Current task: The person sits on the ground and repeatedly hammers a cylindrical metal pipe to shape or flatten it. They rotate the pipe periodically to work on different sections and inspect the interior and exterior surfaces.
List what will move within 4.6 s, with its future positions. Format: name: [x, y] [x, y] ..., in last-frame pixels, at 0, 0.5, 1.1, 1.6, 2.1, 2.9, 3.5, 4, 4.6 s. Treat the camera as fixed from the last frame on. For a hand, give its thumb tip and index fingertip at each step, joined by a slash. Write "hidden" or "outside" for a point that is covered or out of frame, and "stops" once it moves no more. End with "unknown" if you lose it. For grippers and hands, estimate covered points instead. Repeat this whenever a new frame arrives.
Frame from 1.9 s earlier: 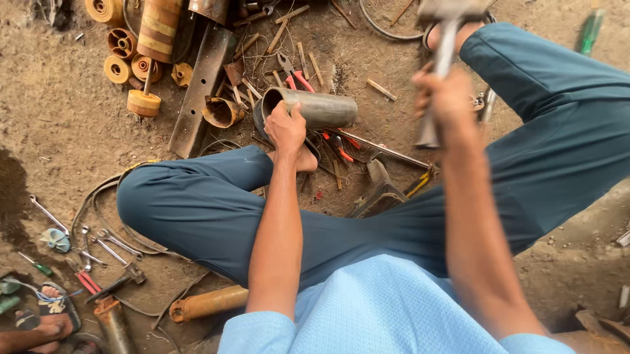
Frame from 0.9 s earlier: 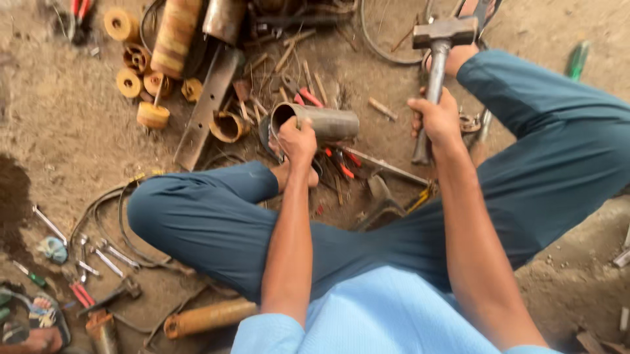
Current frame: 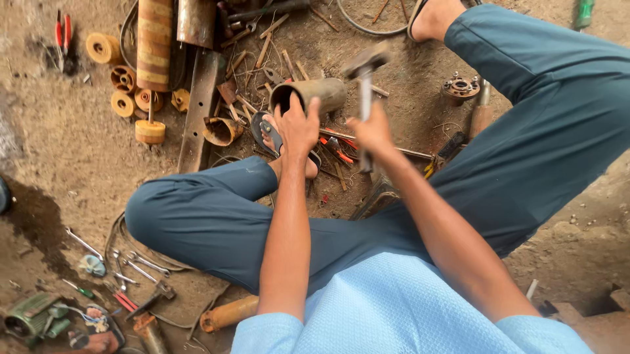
steel cylindrical pipe: [309, 96] [292, 108] [284, 120] [288, 119] [288, 120] [291, 121] [297, 117] [300, 116] [313, 116]
metal-handled hammer: [365, 93] [389, 35] [332, 113] [394, 17] [358, 107] [361, 84] [367, 34] [338, 118] [388, 75]
left hand: [316, 103]/[301, 101] [279, 118]/[273, 119] [257, 123]/[262, 126] [268, 121]/[265, 127] [271, 121]/[267, 124] [274, 116]/[267, 123] [281, 118]/[273, 120] [282, 120]/[281, 126] [315, 122]/[309, 119]
right hand: [350, 122]/[364, 111] [363, 67]/[374, 57] [330, 142]/[340, 134] [370, 44]/[386, 25] [348, 136]/[358, 134] [336, 110]/[371, 89] [358, 84]/[372, 68] [340, 135]/[346, 122] [374, 120]/[384, 115]

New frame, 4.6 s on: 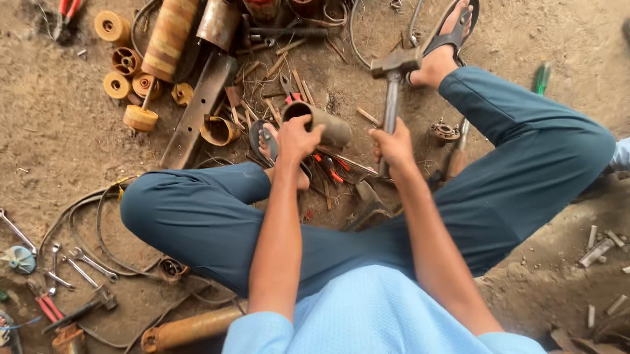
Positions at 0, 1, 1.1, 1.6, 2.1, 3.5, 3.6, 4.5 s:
steel cylindrical pipe: [318, 124] [308, 126] [304, 127] [302, 123] [300, 130] [297, 128] [293, 130] [290, 140]
metal-handled hammer: [392, 98] [356, 128] [383, 125] [466, 53] [356, 135] [476, 15] [436, 36] [388, 63]
left hand: [320, 129]/[313, 127] [294, 113]/[290, 114] [285, 114]/[279, 117] [285, 113]/[279, 118] [285, 117]/[280, 124] [269, 105]/[266, 119] [270, 103]/[268, 117] [277, 132]/[271, 136]
right hand: [374, 137]/[383, 134] [343, 154]/[352, 149] [362, 143]/[363, 144] [433, 71]/[446, 68] [345, 155]/[353, 153] [423, 37]/[443, 28] [378, 71]/[411, 55] [355, 110]/[370, 96]

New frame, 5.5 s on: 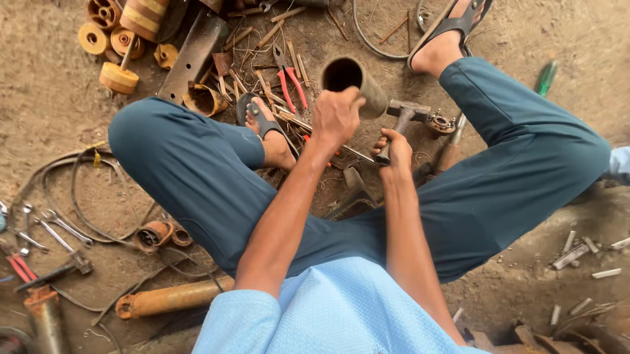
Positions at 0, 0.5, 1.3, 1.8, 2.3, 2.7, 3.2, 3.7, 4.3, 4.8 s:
steel cylindrical pipe: [354, 87] [376, 116] [365, 112] [368, 109] [370, 108] [376, 105] [344, 61] [329, 63] [328, 43] [327, 51]
metal-handled hammer: [401, 125] [400, 141] [393, 144] [393, 141] [390, 128] [394, 120] [392, 128] [387, 72] [381, 62] [375, 59]
left hand: [362, 99]/[355, 104] [370, 139]/[373, 139] [379, 141]/[376, 138] [331, 85]/[326, 76] [361, 102]/[348, 86] [366, 129]/[370, 127] [314, 40]/[311, 40] [314, 65]/[295, 40] [313, 47]/[321, 19] [312, 58]/[316, 36]
right hand: [385, 128]/[388, 133] [397, 131]/[394, 139] [403, 117]/[388, 131] [405, 115]/[385, 137] [396, 115]/[385, 130] [400, 116]/[386, 130] [383, 123]/[380, 135] [379, 90]/[378, 102] [373, 83]/[375, 90] [364, 82]/[371, 86]

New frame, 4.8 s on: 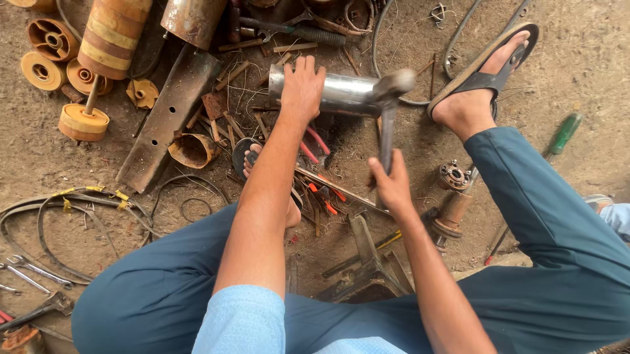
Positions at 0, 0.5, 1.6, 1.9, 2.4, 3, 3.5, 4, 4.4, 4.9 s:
steel cylindrical pipe: [326, 91] [327, 98] [327, 105] [326, 117] [319, 137] [314, 151] [306, 152] [319, 152] [342, 117] [373, 102]
metal-handled hammer: [387, 128] [426, 96] [394, 108] [510, 79] [438, 109] [361, 177] [401, 175] [418, 175] [421, 180] [412, 174]
left hand: [307, 99]/[314, 71] [307, 110]/[316, 71] [318, 124]/[317, 89] [319, 137]/[314, 88] [304, 139]/[307, 110] [302, 148]/[308, 121] [292, 158]/[316, 133] [312, 174]/[313, 138] [360, 129]/[321, 127] [387, 111]/[397, 96]
right hand: [371, 157]/[378, 156] [411, 134]/[395, 155] [390, 140]/[381, 164] [487, 129]/[445, 140] [433, 140]/[407, 162] [353, 199]/[350, 217] [395, 188]/[382, 204] [408, 186]/[391, 198] [412, 191]/[393, 205] [397, 189]/[383, 207]

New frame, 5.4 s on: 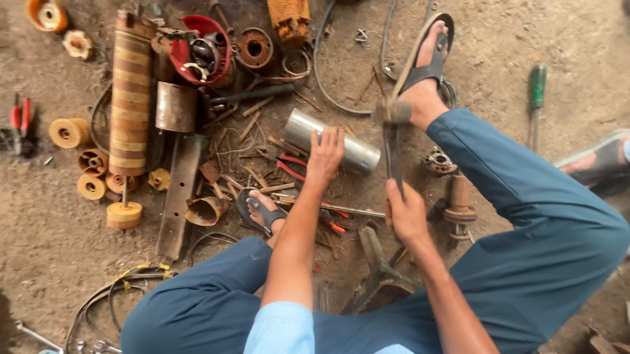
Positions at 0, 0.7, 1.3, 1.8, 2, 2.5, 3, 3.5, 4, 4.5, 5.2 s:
steel cylindrical pipe: [333, 142] [320, 153] [306, 168] [302, 161] [302, 164] [302, 170] [298, 137] [293, 142] [294, 155] [290, 152] [304, 158]
metal-handled hammer: [393, 152] [426, 131] [384, 166] [363, 185] [363, 205] [367, 197] [373, 163] [359, 134] [382, 132] [352, 145] [375, 169]
left hand: [335, 159]/[340, 128] [311, 162]/[321, 138] [300, 179]/[309, 155] [304, 175]/[305, 150] [298, 182]/[299, 156] [303, 179]/[318, 160] [299, 153]/[298, 118] [297, 158]/[294, 129] [290, 176]/[295, 148] [304, 188]/[290, 161] [279, 139]/[267, 140]
right hand: [390, 180]/[387, 201] [424, 159]/[408, 176] [381, 189]/[374, 206] [357, 201]/[352, 218] [361, 213]/[357, 228] [365, 213]/[364, 229] [374, 180]/[367, 199] [351, 159]/[349, 173] [392, 136]/[374, 153] [359, 175]/[356, 193] [371, 179]/[369, 194]

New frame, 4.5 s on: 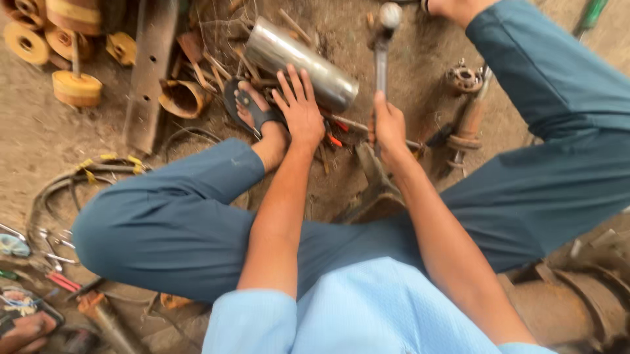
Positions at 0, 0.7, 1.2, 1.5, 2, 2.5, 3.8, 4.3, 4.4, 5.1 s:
steel cylindrical pipe: [302, 66] [319, 74] [379, 22] [371, 85] [354, 82] [322, 26] [357, 86] [350, 84] [346, 82] [345, 82]
metal-handled hammer: [381, 64] [401, 99] [434, 87] [415, 94] [410, 101] [394, 111] [397, 110] [397, 111] [395, 111] [392, 112]
left hand: [314, 113]/[302, 77] [291, 45]/[276, 45] [369, 50]/[383, 44] [354, 112]/[359, 116] [332, 110]/[340, 110] [278, 19]/[268, 26] [340, 116]/[346, 105] [338, 76]/[325, 54] [333, 67]/[326, 48] [330, 62]/[336, 50]
right hand: [383, 104]/[375, 125] [394, 111]/[388, 129] [420, 109]/[407, 125] [402, 113]/[391, 130] [395, 114]/[389, 128] [378, 122]/[377, 133] [390, 111]/[384, 123] [384, 117]/[380, 127] [382, 118]/[379, 128] [379, 116]/[374, 125]

